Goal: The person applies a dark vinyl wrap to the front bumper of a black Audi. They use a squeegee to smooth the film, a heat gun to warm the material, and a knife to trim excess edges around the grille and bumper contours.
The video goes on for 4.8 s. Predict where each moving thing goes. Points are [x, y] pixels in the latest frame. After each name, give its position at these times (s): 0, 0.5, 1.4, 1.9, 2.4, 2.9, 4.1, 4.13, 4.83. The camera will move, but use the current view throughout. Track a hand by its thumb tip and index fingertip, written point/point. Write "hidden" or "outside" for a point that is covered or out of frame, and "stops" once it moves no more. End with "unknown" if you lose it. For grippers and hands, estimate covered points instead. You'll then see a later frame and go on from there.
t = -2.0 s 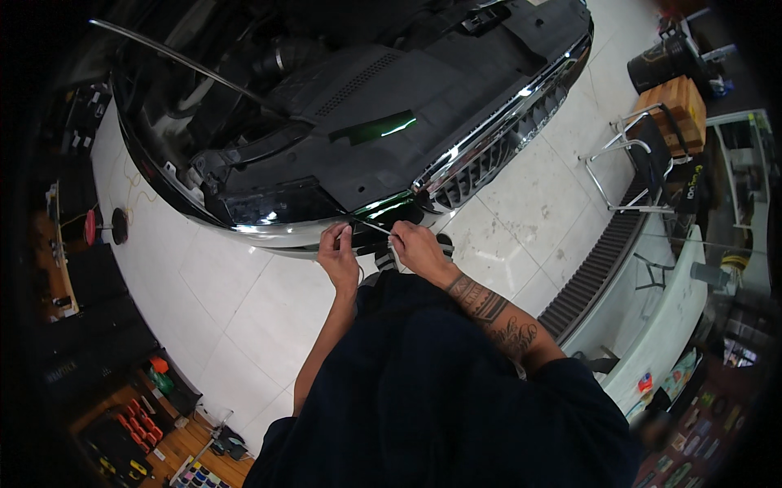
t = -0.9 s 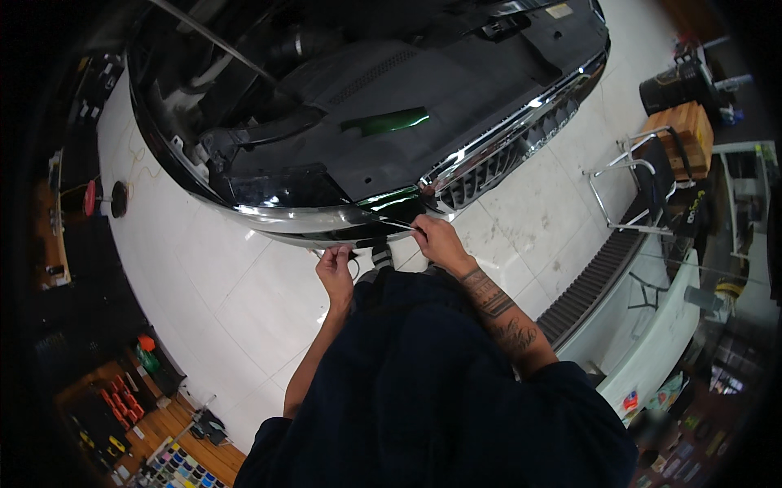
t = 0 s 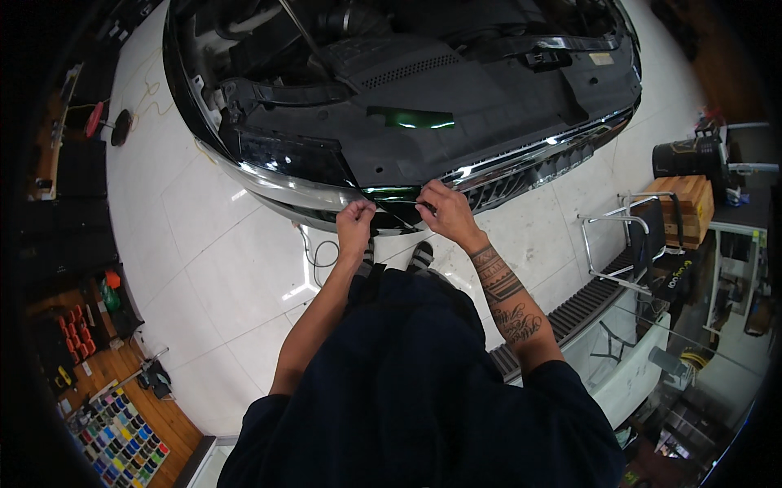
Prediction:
slim silver utility knife: [414, 204] [411, 203] [409, 201] [423, 201] [437, 201] [449, 205] [455, 210] [454, 203] [448, 192]
left hand: [372, 206]/[374, 207] [371, 204]/[373, 207] [371, 201]/[373, 205] [371, 200]/[371, 203] [369, 201]/[371, 204] [369, 200]/[369, 204] [400, 195]/[398, 180] [400, 195]/[399, 180] [418, 197]/[415, 179]
right hand: [421, 208]/[424, 202] [417, 208]/[420, 202] [416, 205]/[420, 200] [428, 205]/[434, 202] [443, 207]/[448, 203] [457, 212]/[466, 210] [461, 221]/[448, 231] [453, 217]/[442, 224] [429, 202]/[427, 205]

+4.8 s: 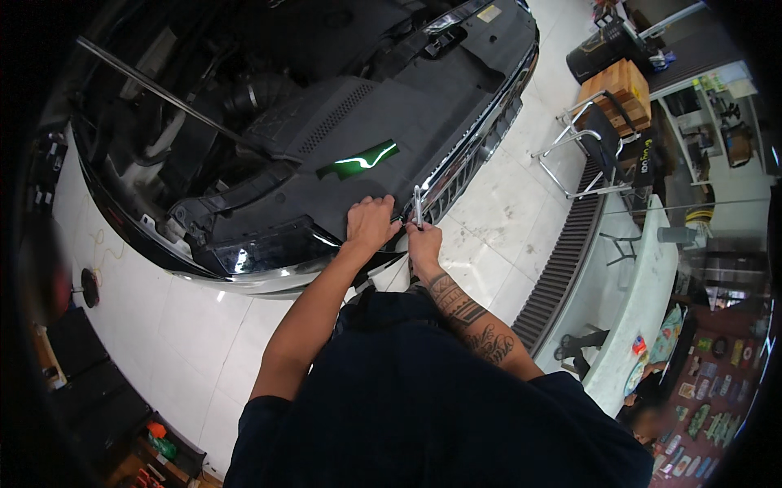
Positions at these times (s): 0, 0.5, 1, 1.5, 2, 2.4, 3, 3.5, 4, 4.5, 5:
slim silver utility knife: [418, 206] [424, 203] [398, 233] [328, 325] [366, 260] [378, 229] [341, 223] [336, 214] stops
left hand: [396, 225]/[386, 211] [396, 225]/[387, 209] [395, 220]/[383, 211] [351, 281]/[342, 282] [353, 290]/[360, 306] [340, 309]/[337, 301] [368, 250]/[355, 256] [377, 228]/[349, 252] [372, 230]/[348, 256] [376, 230]/[344, 255] [362, 240]/[334, 253]
right hand: [406, 224]/[406, 226] [405, 221]/[407, 222] [385, 252]/[384, 253] [349, 331]/[348, 326] [366, 287]/[365, 287] [379, 236]/[376, 231] [355, 216]/[349, 209] stops

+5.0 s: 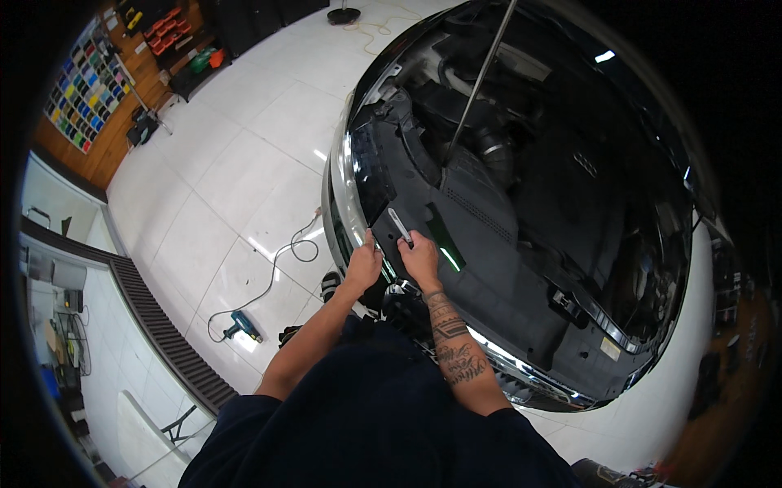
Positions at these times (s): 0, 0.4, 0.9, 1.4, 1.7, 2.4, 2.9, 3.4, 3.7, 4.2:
left hand: [377, 252]/[366, 228] [381, 264]/[363, 238] [383, 261]/[363, 237] [390, 263]/[365, 241] [395, 259]/[366, 242] [378, 255]/[366, 236] [380, 251]/[366, 235] [371, 251]/[366, 237] [364, 241]/[366, 235] [370, 233]/[371, 238]

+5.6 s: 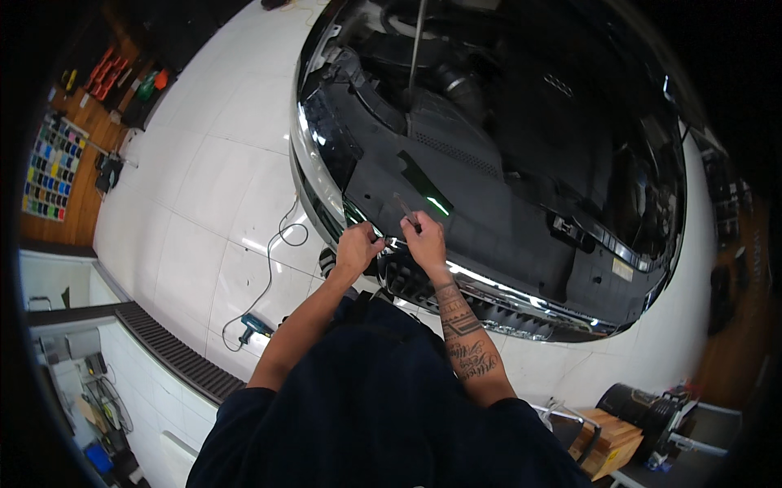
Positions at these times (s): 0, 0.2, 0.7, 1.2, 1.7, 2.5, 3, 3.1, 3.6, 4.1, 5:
slim silver utility knife: [406, 211] [441, 231] [448, 219] [448, 217] [437, 253] [390, 290] [395, 279] [394, 284] [411, 330] [456, 342] [435, 330]
left hand: [381, 241]/[370, 238] [382, 240]/[370, 239] [384, 237]/[370, 239] [365, 249]/[380, 232] [351, 249]/[376, 234] [257, 220]/[261, 224] [287, 219]/[293, 221] [299, 212]/[300, 216] [292, 195]/[292, 203] [294, 273]/[295, 274] [290, 416]/[293, 416]
right hand: [405, 220]/[410, 220] [432, 235]/[436, 235] [438, 232]/[440, 236] [437, 230]/[440, 233] [435, 277]/[435, 267] [380, 311]/[386, 301] [385, 306]/[391, 295] [386, 311]/[392, 300] [398, 344]/[403, 335] [448, 362]/[452, 352] [449, 345]/[440, 340]

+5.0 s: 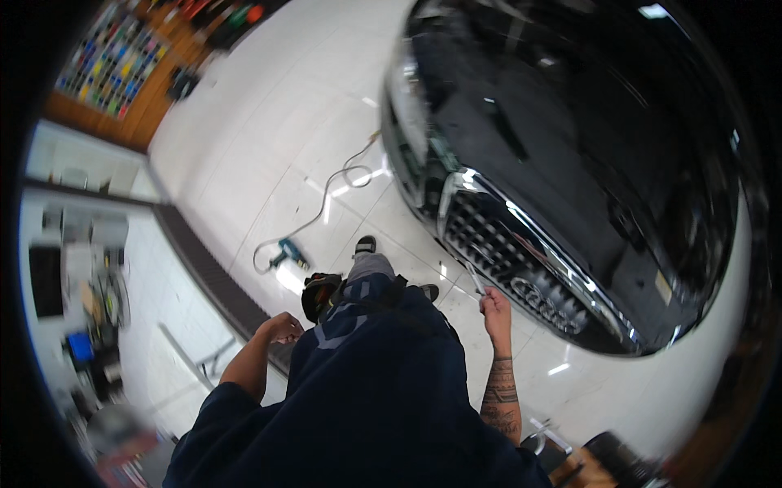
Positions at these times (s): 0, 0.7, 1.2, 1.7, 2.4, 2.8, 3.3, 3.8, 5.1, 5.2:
slim silver utility knife: [477, 281] [407, 308] [408, 308] [338, 262] [227, 238] [176, 225] hidden hidden hidden hidden
teal Makita heat gun: [290, 254] [290, 254] [308, 256] [284, 229] [197, 169] [244, 210] [278, 252] [312, 279] [459, 213] [459, 213]
left hand: [298, 333]/[302, 334] [293, 294]/[294, 295] [294, 276]/[289, 266] [298, 262]/[300, 253] [193, 220]/[203, 216] [169, 228]/[171, 230] [211, 232]/[212, 234] [256, 200]/[257, 205] [290, 162]/[287, 169] [285, 167]/[282, 174]
right hand: [485, 299]/[478, 293] [411, 310]/[414, 306] [405, 305]/[414, 308] [337, 274]/[343, 274] [224, 206]/[231, 195] [257, 237]/[267, 232] [292, 294]/[312, 283] [327, 319]/[334, 293] [446, 279]/[439, 244] [449, 285]/[444, 249]

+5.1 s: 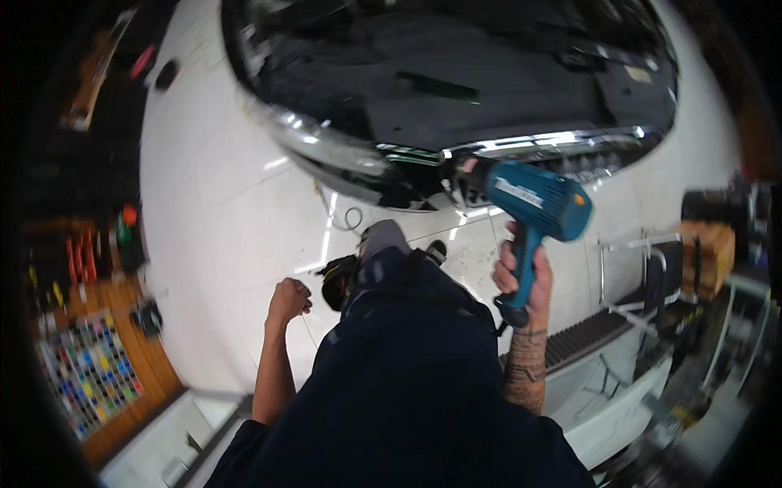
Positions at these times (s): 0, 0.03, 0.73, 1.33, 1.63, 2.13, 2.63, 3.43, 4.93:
teal Makita heat gun: [530, 207] [535, 208] [520, 190] [558, 238] [572, 297] [559, 304] [561, 293] [552, 292] [552, 287]
red squeegee with blue edge: hidden hidden hidden [360, 175] [411, 157] [415, 150] [397, 135] [414, 158] [393, 178]
left hand: [307, 287]/[311, 294] [309, 294]/[313, 301] [332, 277]/[330, 272] [363, 168]/[367, 151] [399, 157]/[414, 151] [407, 153]/[412, 149] [394, 141]/[396, 129] [418, 158]/[410, 153] [396, 164]/[386, 157]
right hand: [542, 246]/[505, 226] [549, 248]/[512, 226] [537, 227]/[498, 210] [558, 277]/[536, 247] [567, 321]/[556, 299] [556, 321]/[545, 306] [556, 311]/[547, 296] [549, 309]/[539, 295] [549, 305]/[538, 292]

